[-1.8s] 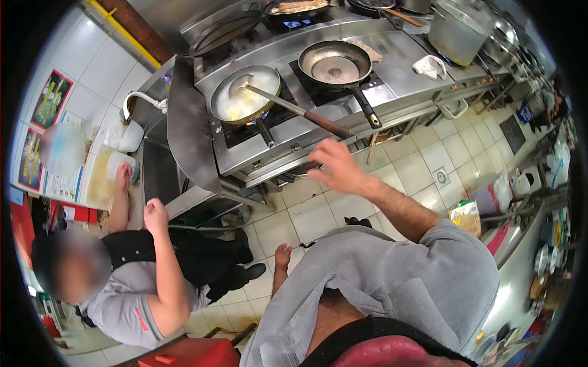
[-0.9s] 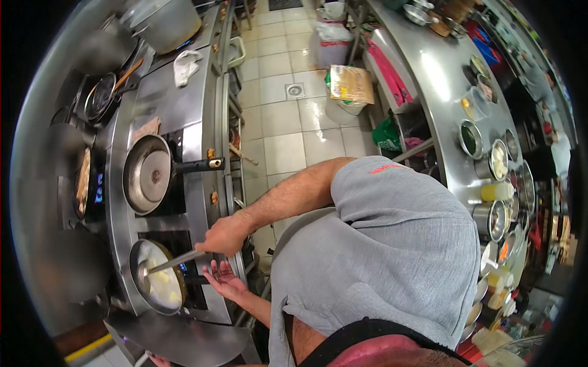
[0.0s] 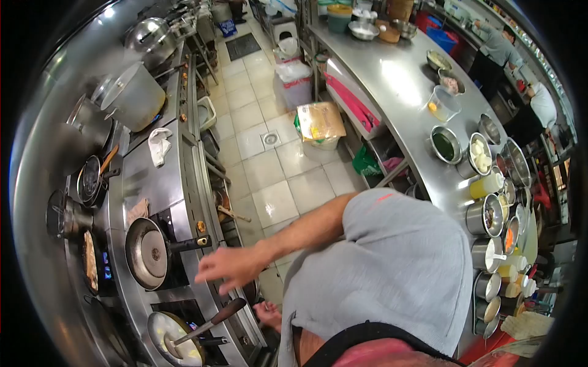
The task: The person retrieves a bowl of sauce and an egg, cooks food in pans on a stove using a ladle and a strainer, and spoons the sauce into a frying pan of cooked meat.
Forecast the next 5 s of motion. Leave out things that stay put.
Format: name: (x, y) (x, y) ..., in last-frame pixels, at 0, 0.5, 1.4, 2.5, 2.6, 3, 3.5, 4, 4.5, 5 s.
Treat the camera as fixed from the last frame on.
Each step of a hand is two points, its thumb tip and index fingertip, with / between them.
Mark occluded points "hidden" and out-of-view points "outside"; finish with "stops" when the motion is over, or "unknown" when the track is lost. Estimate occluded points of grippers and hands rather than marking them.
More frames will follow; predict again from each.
pink and white pack of paper towels: (354, 99) (354, 99) (351, 95) (326, 100) (326, 101) (327, 97) (335, 90) (359, 108) (364, 105) (349, 87)
left hand: (252, 305)/(259, 301) (277, 161)/(275, 164) (325, 62)/(330, 68) (305, 96)/(314, 103) (304, 97)/(314, 103) (305, 94)/(316, 100) (319, 89)/(325, 92) (340, 79)/(345, 80) (333, 83)/(336, 85) (343, 79)/(344, 81)
right hand: (227, 291)/(201, 279) (333, 125)/(335, 130) (396, 127)/(392, 128) unknown

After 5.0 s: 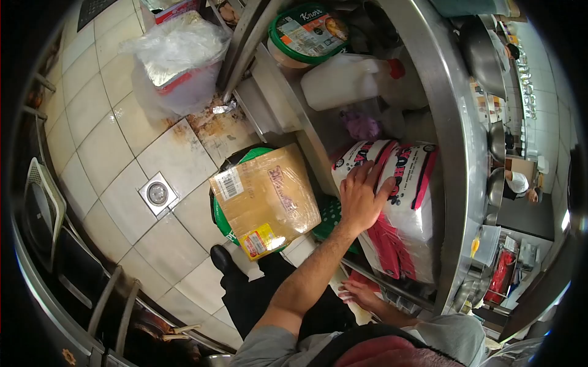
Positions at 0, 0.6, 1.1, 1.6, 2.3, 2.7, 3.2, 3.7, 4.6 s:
pink and white pack of paper towels: (395, 206) (402, 180) stops
white plastic jug with red cap: (347, 81) (347, 81) (349, 85) (354, 96) (367, 97) stops
Knorr tub with green lid: (308, 35) (308, 35) (323, 33) (324, 34) (322, 39) (325, 33) (323, 32) (322, 37) (317, 35)
left hand: (390, 182)/(376, 164) (364, 99)/(342, 63) (312, 38)/(282, 29) (295, 32)/(273, 35) (300, 30)/(284, 32) (314, 26)/(297, 25) (308, 27)/(288, 26) (311, 33)/(292, 24) (308, 26)/(300, 23)
right hand: (350, 279)/(343, 280) (379, 127)/(380, 123) (365, 78)/(382, 72) (372, 93)/(384, 83) (337, 59)/(348, 56) (338, 55)/(348, 52) (317, 60)/(323, 55) (334, 62)/(331, 60) (345, 37)/(344, 43)

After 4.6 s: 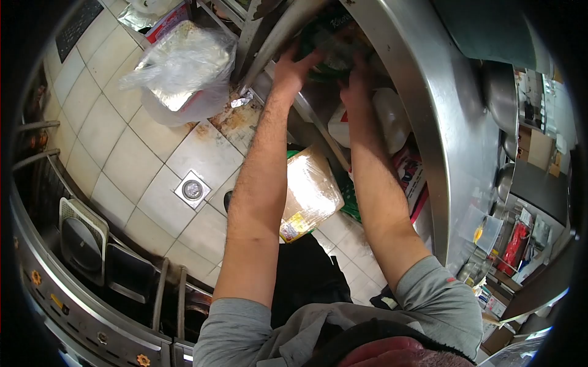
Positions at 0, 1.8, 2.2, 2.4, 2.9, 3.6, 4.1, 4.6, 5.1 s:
Knorr tub with green lid: (329, 48) (317, 66) (307, 74) hidden hidden hidden hidden hidden hidden
clear plastic bowl of white sauce: hidden hidden (343, 72) (326, 95) (408, 352) (486, 253) (441, 351) outside outside
clear round lid with sauce stain: hidden hidden (368, 71) (368, 100) (428, 359) (503, 290) outside outside outside
left hand: (319, 54)/(309, 40) (285, 93)/(276, 82) (306, 75)/(299, 62) (283, 84)/(286, 77) (248, 271)/(242, 252) (328, 329)/(314, 314) outside/(365, 366) outside outside
right hand: (359, 51)/(357, 51) (397, 67)/(381, 56) (397, 90)/(380, 81) (359, 122)/(348, 114) (415, 326)/(415, 313) (489, 263)/(486, 262) (459, 344)/(461, 336) outside outside

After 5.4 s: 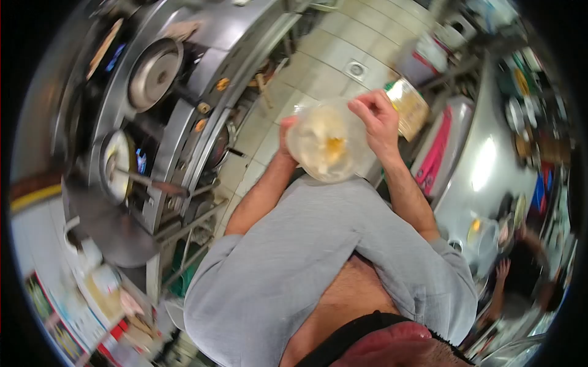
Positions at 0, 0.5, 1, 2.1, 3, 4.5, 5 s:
clear plastic bowl of white sauce: (326, 142) (299, 110) (296, 91) (219, 14) (214, 11) stops
clear round lid with sauce stain: (333, 142) (476, 158) (470, 191) stops
mesh strainer with metal handle: outside outside outside outside outside (92, 27) (86, 37)
left hand: (294, 115)/(325, 109) (256, 101)/(291, 88) (242, 97)/(277, 69) (181, 101)/(169, 104) (194, 96)/(178, 104) (204, 156)/(208, 153) (271, 174)/(273, 178)
right hand: (354, 101)/(358, 102) (478, 161)/(481, 166) (384, 104)/(373, 90) outside outside (126, 1)/(121, 4) (123, 7)/(117, 10)

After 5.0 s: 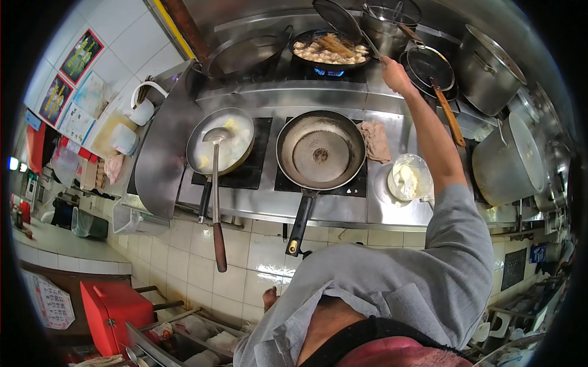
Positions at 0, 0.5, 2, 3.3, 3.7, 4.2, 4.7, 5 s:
metal ladle with wooden handle: (216, 196) (216, 196) (216, 196) (231, 195) (248, 177) (238, 172) (240, 187) (220, 196)
mesh strainer with metal handle: (340, 20) (315, 45) (329, 50) (329, 50) hidden hidden hidden hidden
left hand: (277, 284)/(275, 286) (270, 265)/(268, 266) (268, 287)/(264, 289) (229, 274)/(228, 274) (236, 308)/(236, 310) (249, 323)/(249, 325) (235, 304)/(234, 306) (239, 306)/(239, 308)
right hand: (387, 68)/(381, 58) (369, 81)/(363, 70) (236, 213)/(233, 192) (241, 232)/(243, 213) (252, 209)/(250, 188) (235, 186)/(244, 191) (247, 215)/(249, 201) (248, 229)/(247, 207)

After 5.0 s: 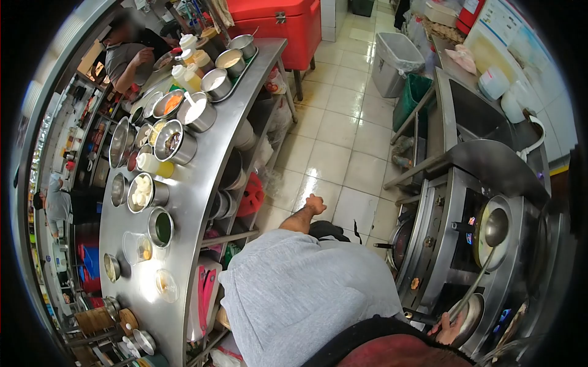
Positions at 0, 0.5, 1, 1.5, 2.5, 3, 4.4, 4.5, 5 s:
metal ladle with wooden handle: (476, 280) (469, 283) (483, 289) (481, 280) (481, 267) (453, 311) hidden hidden hidden
left hand: (325, 205)/(320, 201) (336, 205)/(330, 199) (328, 208)/(324, 203) (327, 211)/(322, 207) (377, 181)/(376, 176) (384, 238)/(384, 237) (305, 353)/(310, 352) (303, 348)/(307, 346) (271, 354)/(278, 354)
right hand: (449, 310)/(460, 303) (442, 308)/(457, 301) (464, 299)/(476, 295) (463, 292)/(473, 285) (455, 269)/(467, 264) (379, 351)/(388, 365) (152, 349)/(149, 348) (141, 342)/(138, 341) (127, 329)/(124, 327)

